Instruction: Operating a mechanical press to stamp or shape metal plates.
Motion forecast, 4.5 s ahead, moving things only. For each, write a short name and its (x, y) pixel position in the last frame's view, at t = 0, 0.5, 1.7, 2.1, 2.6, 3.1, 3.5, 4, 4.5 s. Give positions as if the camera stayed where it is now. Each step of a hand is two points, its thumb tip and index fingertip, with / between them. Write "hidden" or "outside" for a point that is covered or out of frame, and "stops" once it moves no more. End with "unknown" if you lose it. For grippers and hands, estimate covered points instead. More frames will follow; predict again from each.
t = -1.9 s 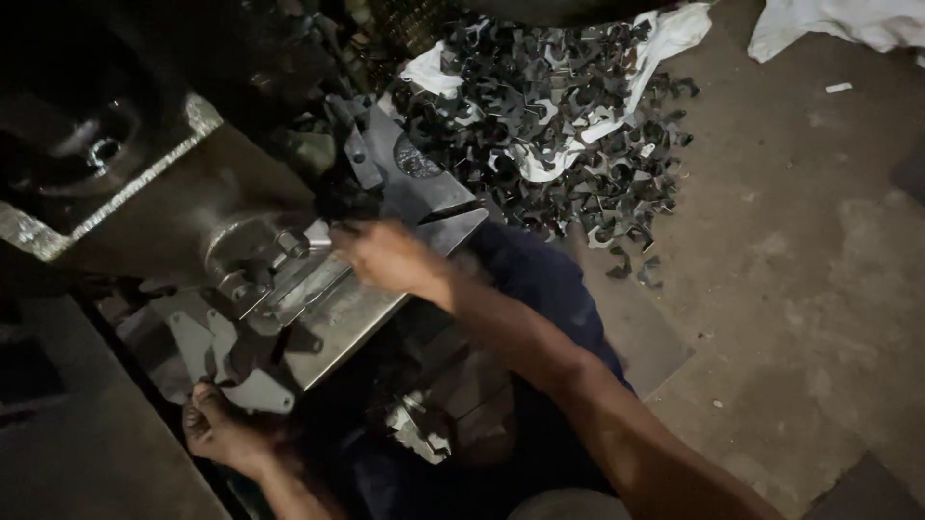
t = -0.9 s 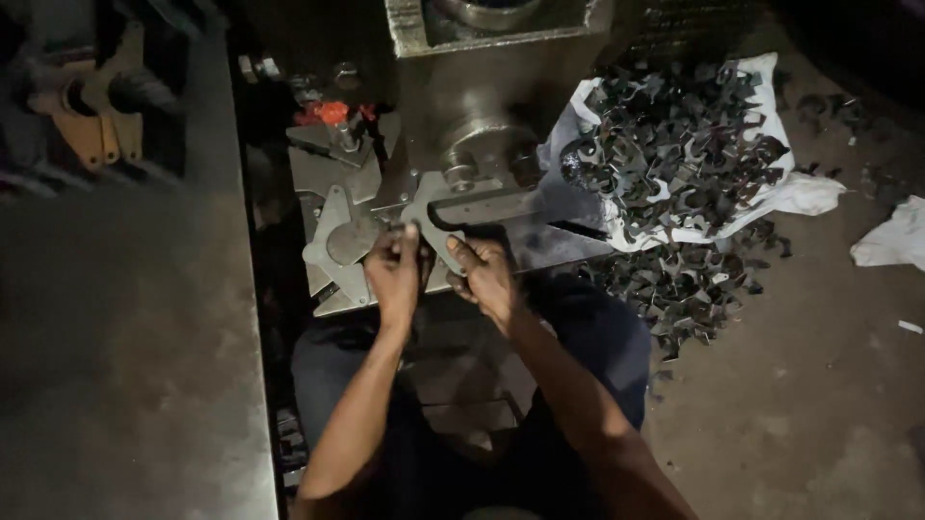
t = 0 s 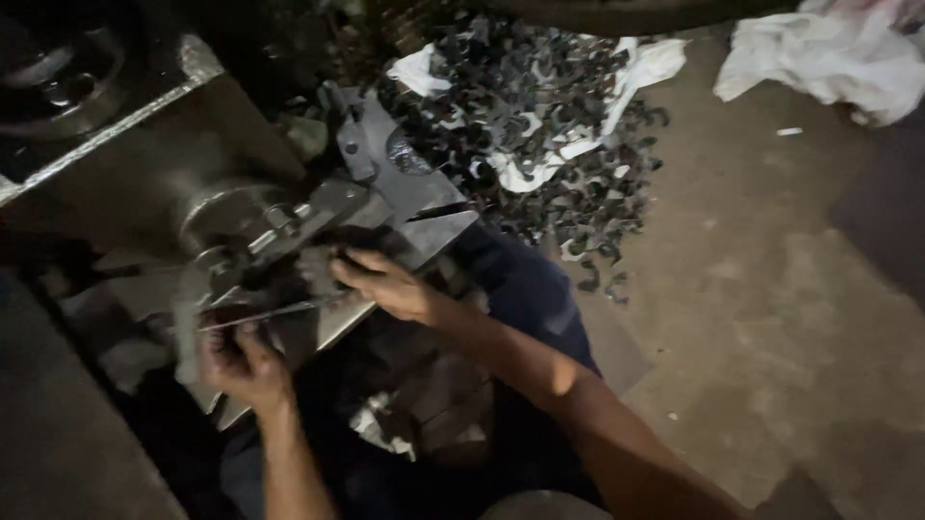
grey notched metal plate: (282, 300) (309, 280) (320, 263) (418, 225) hidden hidden hidden hidden hidden
grey notched metal plate: (189, 335) (189, 335) (212, 380) (291, 340) (267, 325) (252, 321) (263, 322) (293, 326) (297, 279)
left hand: (239, 319)/(243, 305) (314, 318)/(314, 305) (217, 361)/(206, 368) (286, 336)/(294, 342) (296, 310)/(316, 326) (312, 318)/(317, 326) (307, 316)/(286, 311) (283, 318)/(277, 309) (353, 307)/(352, 295)
right hand: (352, 272)/(340, 261) (356, 279)/(337, 264) (374, 246)/(357, 227) (432, 178)/(408, 197) (338, 292)/(347, 312) (327, 293)/(335, 312) (334, 260)/(327, 280) (358, 276)/(339, 277) (364, 269)/(345, 262)

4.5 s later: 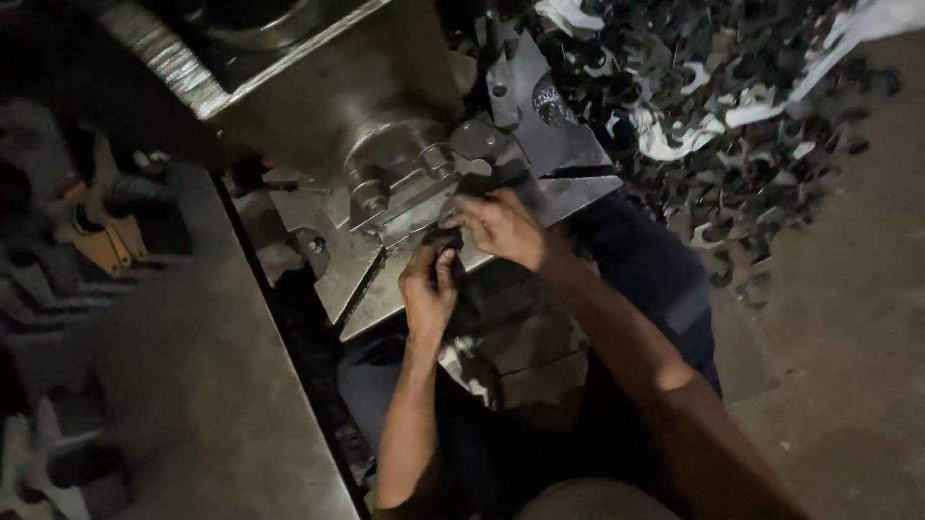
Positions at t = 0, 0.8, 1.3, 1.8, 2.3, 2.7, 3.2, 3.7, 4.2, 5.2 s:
grey notched metal plate: (419, 209) (421, 202) (496, 194) hidden hidden hidden hidden hidden hidden hidden
stack of grey metal plates: (51, 455) (51, 455) (51, 455) (51, 455) (51, 455) (51, 455) (51, 455) (77, 481) (109, 478) (264, 465)
left hand: (446, 249)/(447, 238) (449, 244)/(447, 237) (433, 262)/(429, 254) (431, 266)/(426, 259) (377, 341)/(372, 329) (313, 385)/(313, 373) outside outside outside (245, 463)/(222, 462)
right hand: (465, 214)/(449, 203) (457, 198)/(458, 162) (492, 195)/(499, 190) (458, 244)/(474, 253) (425, 254)/(426, 266) (331, 357)/(328, 343) (136, 518)/(94, 496) outside outside/(108, 507) outside/(248, 502)

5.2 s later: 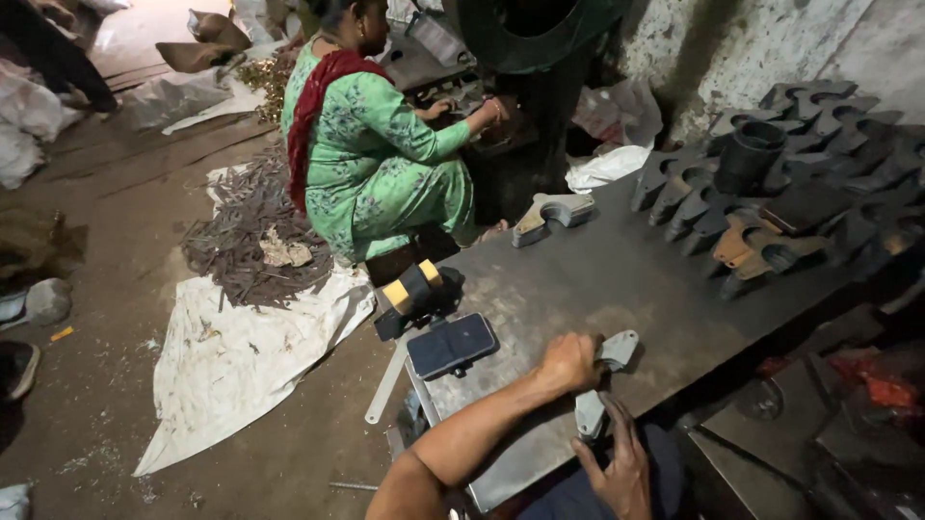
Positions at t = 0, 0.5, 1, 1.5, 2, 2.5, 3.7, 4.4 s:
stack of grey metal plates: (597, 380) (599, 388) (605, 404) (611, 418) (632, 449) (713, 477) (793, 399) (794, 392)
left hand: (605, 367)/(600, 344) (599, 374)/(599, 353) (601, 390)/(604, 366) (605, 402)/(610, 382) (635, 436)/(638, 406) (714, 465)/(723, 445) (794, 391)/(815, 364) (777, 376)/(786, 362)
right hand: (576, 438)/(607, 397) (576, 437)/(608, 404) (609, 443)/(607, 432) (603, 445)/(587, 450) (611, 484)/(598, 491) (681, 507)/(676, 514) (773, 441)/(764, 433) (796, 438)/(775, 422)

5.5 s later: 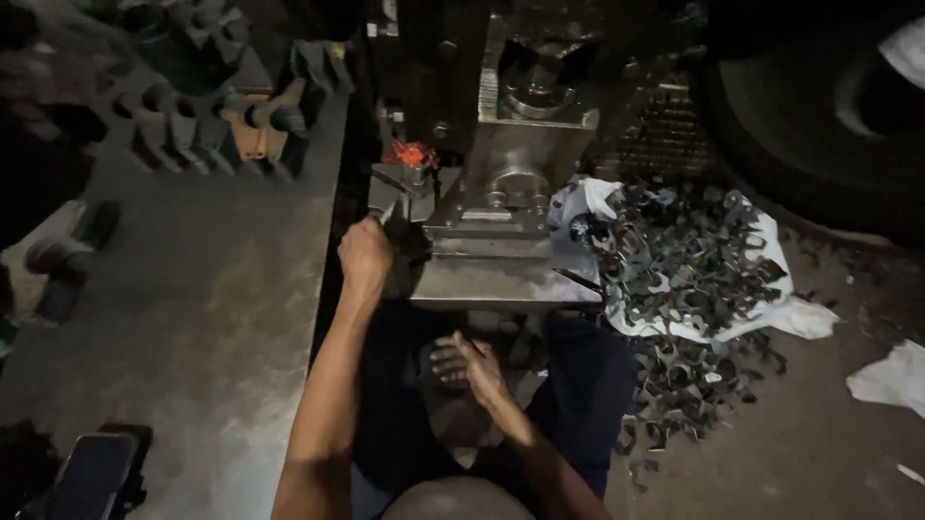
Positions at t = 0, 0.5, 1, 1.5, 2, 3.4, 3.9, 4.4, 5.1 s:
grey notched metal plate: (387, 231) (453, 243) (461, 232) (454, 238) (482, 248) (490, 254) (609, 233) hidden hidden
grey notched metal plate: hidden hidden hidden hidden hidden (370, 255) (443, 274) (451, 253) (470, 254)
left hand: (378, 231)/(375, 232) (450, 246)/(449, 266) (454, 277)/(452, 280) (453, 273)/(445, 258) (456, 236)/(455, 231) (364, 255)/(352, 264) (436, 270)/(433, 287) (445, 239)/(440, 253) (450, 268)/(450, 247)
right hand: (458, 332)/(440, 342) (471, 263)/(467, 283) (479, 254)/(471, 271) (481, 248)/(469, 263) (515, 250)/(498, 237) (513, 263)/(542, 236) (636, 243)/(625, 241) (471, 276)/(465, 282) (492, 262)/(477, 263)

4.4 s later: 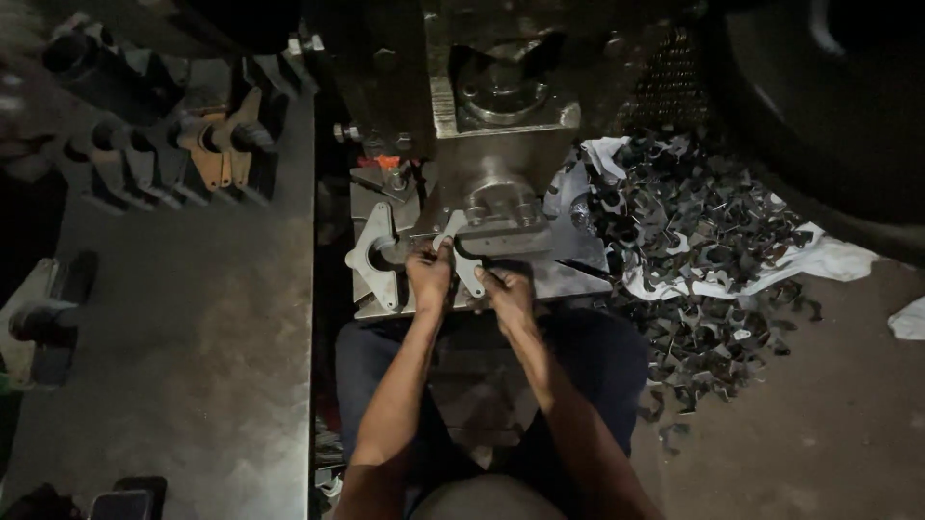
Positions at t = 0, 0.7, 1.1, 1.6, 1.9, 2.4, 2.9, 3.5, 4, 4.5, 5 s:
grey notched metal plate: (455, 251) (475, 251) (475, 261) (484, 254) (472, 256) (480, 260) (572, 252) hidden hidden hidden hidden
grey notched metal plate: hidden hidden hidden hidden hidden (368, 270) (449, 274) (447, 262) (468, 249) (463, 245) (478, 258)
left hand: (447, 239)/(444, 253) (456, 266)/(453, 245) (460, 254)/(465, 248) (443, 291)/(450, 285) (375, 275)/(349, 258) (364, 272)/(356, 277) (444, 267)/(441, 287) (438, 247)/(438, 264) (447, 262)/(445, 240) (462, 264)/(467, 257) (405, 280)/(394, 275)
right hand: (478, 273)/(472, 278) (497, 256)/(482, 259) (489, 275)/(481, 275) (500, 273)/(494, 265) (494, 275)/(487, 264) (510, 256)/(516, 242) (603, 237)/(572, 233) (465, 270)/(463, 285) (500, 251)/(484, 251) (485, 277)/(475, 270) (500, 276)/(491, 267)

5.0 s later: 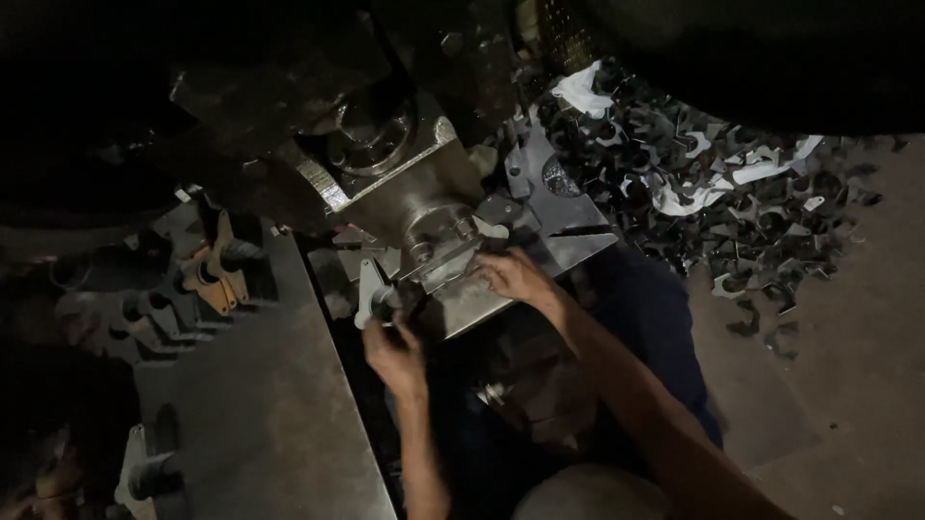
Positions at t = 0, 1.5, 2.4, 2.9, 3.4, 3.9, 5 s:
grey notched metal plate: hidden (436, 274) (449, 273) (452, 287) (447, 276) (451, 278) (549, 208)
left hand: (395, 314)/(384, 314) (422, 262)/(431, 281) (446, 311)/(427, 281) (416, 279)/(414, 278) (463, 314)/(469, 301) (462, 328)/(465, 320) (366, 334)/(363, 340)
right hand: (481, 269)/(470, 264) (459, 280)/(457, 287) (479, 260)/(467, 284) (485, 273)/(473, 250) (471, 290)/(458, 287) (479, 285)/(468, 282) (598, 205)/(582, 230)

